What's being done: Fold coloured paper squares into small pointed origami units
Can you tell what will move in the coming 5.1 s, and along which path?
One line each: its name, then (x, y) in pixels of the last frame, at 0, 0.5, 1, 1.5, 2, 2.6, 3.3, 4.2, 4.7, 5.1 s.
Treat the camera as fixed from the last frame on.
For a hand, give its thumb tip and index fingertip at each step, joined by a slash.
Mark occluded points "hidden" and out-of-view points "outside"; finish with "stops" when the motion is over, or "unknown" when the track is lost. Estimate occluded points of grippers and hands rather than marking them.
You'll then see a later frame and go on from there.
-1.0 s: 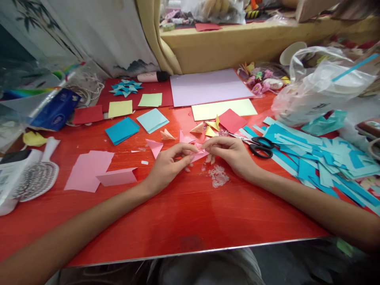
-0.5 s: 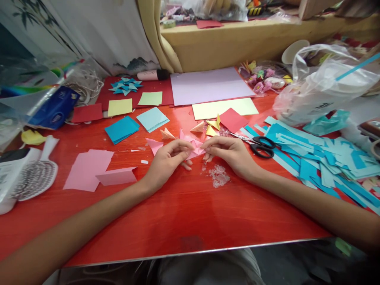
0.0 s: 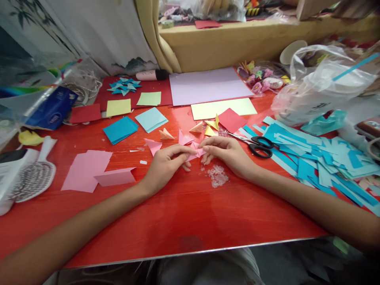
pink folded paper piece: (195, 151) (197, 154) (196, 155) (197, 157) (196, 162) (199, 163) (194, 154) (194, 151) (194, 157) (195, 163)
left hand: (189, 153)/(196, 153) (190, 159)/(201, 158) (194, 157)/(195, 143) (197, 155)/(192, 159) (193, 153)/(186, 158) (198, 164)/(206, 154) (193, 152)/(196, 150) (195, 155)/(190, 160) (195, 155)/(194, 161) (196, 159)/(188, 170)
right hand: (202, 148)/(199, 149) (203, 149)/(204, 144) (199, 154)/(200, 148) (197, 160)/(201, 164) (197, 162)/(206, 175) (200, 161)/(202, 173) (197, 159)/(193, 163) (200, 152)/(201, 161) (196, 160)/(201, 167) (194, 166)/(202, 172)

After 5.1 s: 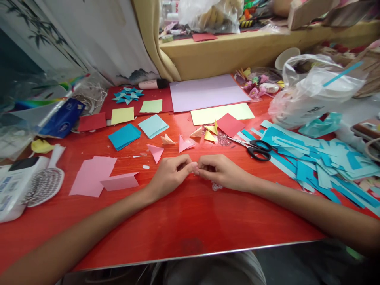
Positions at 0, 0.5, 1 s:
left hand: (196, 164)/(189, 174) (197, 163)/(190, 173) (191, 156)/(187, 170)

